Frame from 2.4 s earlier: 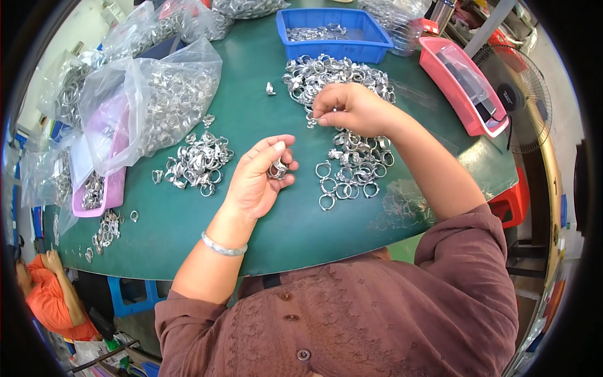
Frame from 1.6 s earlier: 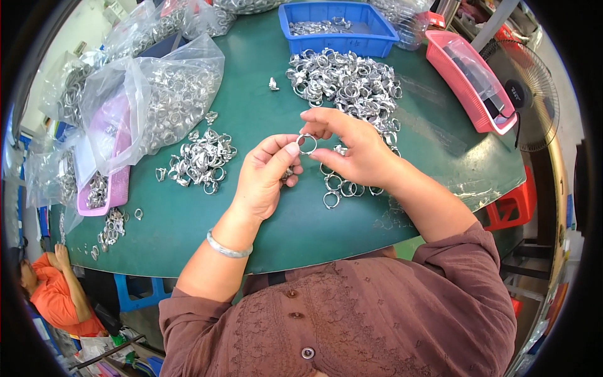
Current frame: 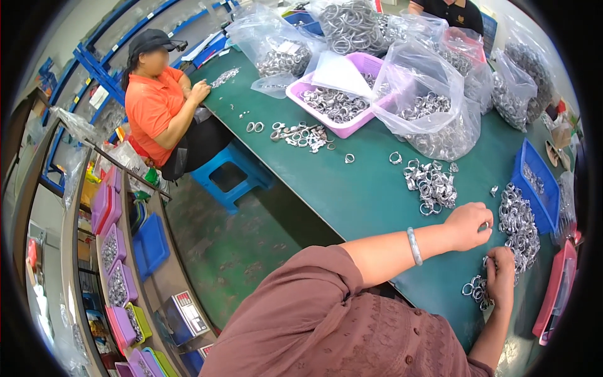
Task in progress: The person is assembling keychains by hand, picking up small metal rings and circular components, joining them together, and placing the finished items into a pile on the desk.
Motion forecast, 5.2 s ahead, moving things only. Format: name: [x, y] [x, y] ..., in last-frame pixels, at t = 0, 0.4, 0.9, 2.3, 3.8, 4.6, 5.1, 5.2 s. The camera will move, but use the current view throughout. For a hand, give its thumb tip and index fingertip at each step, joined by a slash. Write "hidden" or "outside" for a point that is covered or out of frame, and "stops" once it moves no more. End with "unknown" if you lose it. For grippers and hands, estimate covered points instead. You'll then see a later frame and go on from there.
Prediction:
silver metal ring: hidden hidden hidden [494, 236] [478, 236] stops
left hand: [485, 231]/[484, 226] [462, 215]/[463, 213] [460, 224]/[460, 223] [486, 244]/[484, 234] [469, 243]/[473, 238] [468, 247]/[482, 222] [468, 247]/[479, 230] [466, 245]/[479, 227]
right hand: [490, 262]/[492, 259] [496, 256]/[496, 251] [494, 259]/[494, 253] [500, 238]/[499, 232] [484, 242]/[483, 237] [480, 246]/[483, 234] stops

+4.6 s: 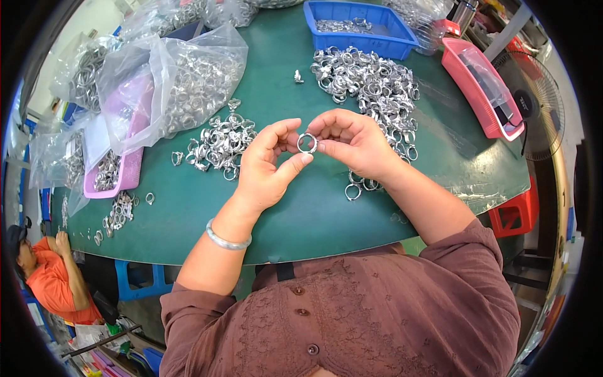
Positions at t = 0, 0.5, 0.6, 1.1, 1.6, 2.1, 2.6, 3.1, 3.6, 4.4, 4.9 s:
silver metal ring: [307, 143] [306, 143] [306, 142] [298, 143] [289, 144] [288, 165] [290, 157] [293, 149] [295, 140] [290, 145] [287, 147]
silver metal ring: hidden hidden hidden hidden hidden [341, 106] [325, 121] [318, 128] [327, 114] [314, 112] [290, 125]
right hand: [320, 145]/[312, 131] [318, 145]/[312, 130] [319, 146]/[313, 130] [346, 126]/[346, 118] [351, 107]/[342, 94] [349, 115]/[343, 106] [339, 132]/[337, 125] [337, 133]/[333, 118] [340, 119]/[334, 120] [339, 139]/[338, 119] [343, 142]/[338, 125]

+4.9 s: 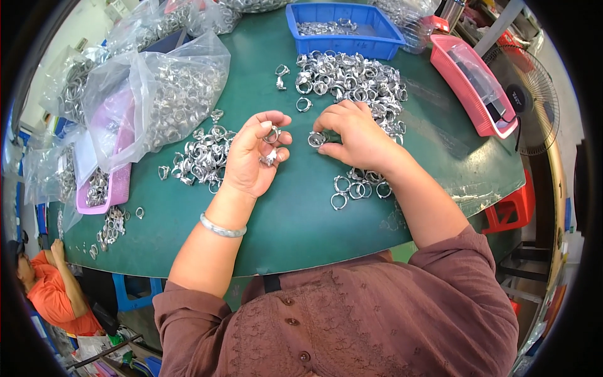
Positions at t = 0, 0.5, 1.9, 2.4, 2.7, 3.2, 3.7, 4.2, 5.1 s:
silver metal ring: [269, 158] hidden [278, 170] [274, 172] [282, 181] [279, 173] [276, 174] [274, 173] hidden
silver metal ring: [271, 136] [289, 155] hidden hidden hidden hidden hidden hidden hidden
silver metal ring: [317, 139] [314, 144] [300, 130] [279, 145] [290, 154] [286, 151] [281, 148] [271, 148] hidden
silver metal ring: hidden hidden [320, 136] [307, 127] [305, 137] [296, 125] [291, 123] [284, 128] [288, 154]
silver metal ring: hidden hidden hidden hidden hidden [316, 121] [319, 119] [317, 117] [315, 137]
left hand: [267, 122]/[278, 114] [312, 159]/[300, 130] [292, 144]/[303, 116] [274, 119]/[283, 125] [293, 128]/[299, 139] [290, 128]/[298, 121] [281, 127]/[295, 110] [272, 126]/[292, 114] [320, 150]/[315, 132]
right hand: [328, 149]/[322, 131] [330, 148]/[317, 131] [331, 141]/[319, 124] [325, 137]/[315, 119] [320, 145]/[306, 127] [328, 128]/[320, 116] [330, 122]/[322, 109] [325, 121]/[318, 107] [316, 130]/[312, 124]

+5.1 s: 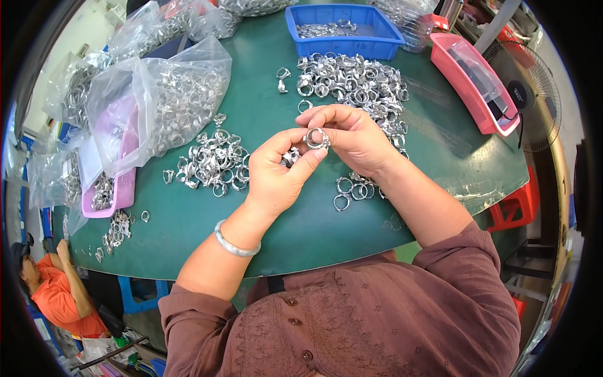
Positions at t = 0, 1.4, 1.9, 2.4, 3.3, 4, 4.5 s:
silver metal ring: [317, 139] [310, 134] [295, 132] hidden hidden hidden hidden
silver metal ring: [282, 86] [282, 86] [282, 86] [285, 85] [307, 126] [302, 137] [290, 127]
silver metal ring: [283, 73] [283, 73] [283, 73] hidden hidden [328, 138] [330, 136]
left hand: [322, 152]/[316, 134] [304, 144]/[300, 127] [300, 143]/[290, 123] [265, 153]/[258, 141] [298, 145]/[295, 107] [309, 153]/[305, 122] [276, 122]/[300, 117]
right hand: [318, 132]/[314, 126] [319, 132]/[309, 130] [321, 126]/[310, 120] [280, 91]/[274, 69] [313, 134]/[295, 106] [337, 134]/[324, 117] [339, 131]/[327, 119]

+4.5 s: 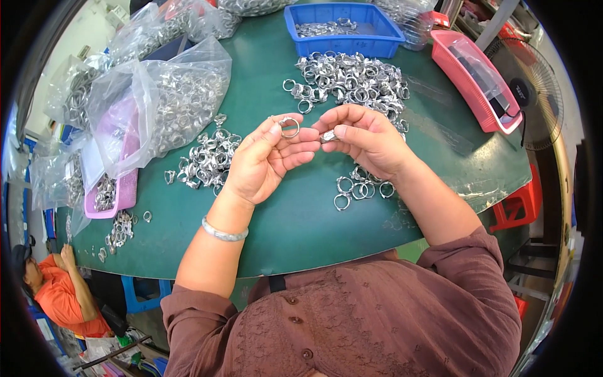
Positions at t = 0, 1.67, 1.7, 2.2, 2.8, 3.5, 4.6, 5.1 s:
silver metal ring: [288, 127] [293, 163] [293, 163] hidden hidden hidden hidden hidden
silver metal ring: [329, 136] [312, 149] [312, 149] [297, 141] hidden hidden hidden hidden
silver metal ring: [305, 106] [305, 106] [305, 106] [305, 106] [308, 108] [306, 138] [283, 142] [288, 158]
silver metal ring: hidden hidden hidden hidden hidden hidden [317, 99] [304, 132]
left hand: [274, 122]/[298, 117] [323, 158]/[315, 152] [323, 158]/[314, 151] [303, 149]/[307, 127] [283, 142]/[281, 120] [304, 152]/[307, 121] [273, 128]/[297, 120] [291, 131]/[304, 134]
right hand: [338, 130]/[325, 119] [330, 155]/[303, 127] [330, 157]/[301, 130] [351, 119]/[338, 95] [317, 111]/[311, 109] [320, 146]/[308, 108] [326, 100]/[316, 89] [316, 131]/[300, 104]

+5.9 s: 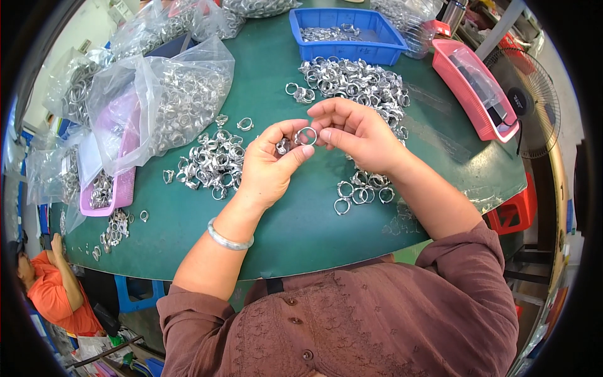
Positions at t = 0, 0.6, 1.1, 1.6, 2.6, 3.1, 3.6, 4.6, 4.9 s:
silver metal ring: [305, 137] [309, 138] [309, 139] [309, 139] [290, 127] [293, 141] [284, 149] stops
silver metal ring: hidden hidden hidden hidden [309, 91] [320, 116] [305, 134] [304, 135] [307, 139]
left hand: [312, 149]/[307, 124] [308, 148]/[313, 130] [312, 155]/[307, 129] [313, 156]/[307, 130] [292, 141]/[297, 115] [297, 144]/[301, 116] [305, 144]/[305, 124] [309, 147]/[301, 124] [316, 153]/[306, 127]
right hand: [322, 137]/[311, 115] [325, 136]/[318, 119] [325, 143]/[319, 117] [327, 142]/[318, 119] [316, 97]/[312, 93] [328, 128]/[320, 104] [323, 147]/[310, 105] [324, 116]/[322, 112] [330, 122]/[323, 106]

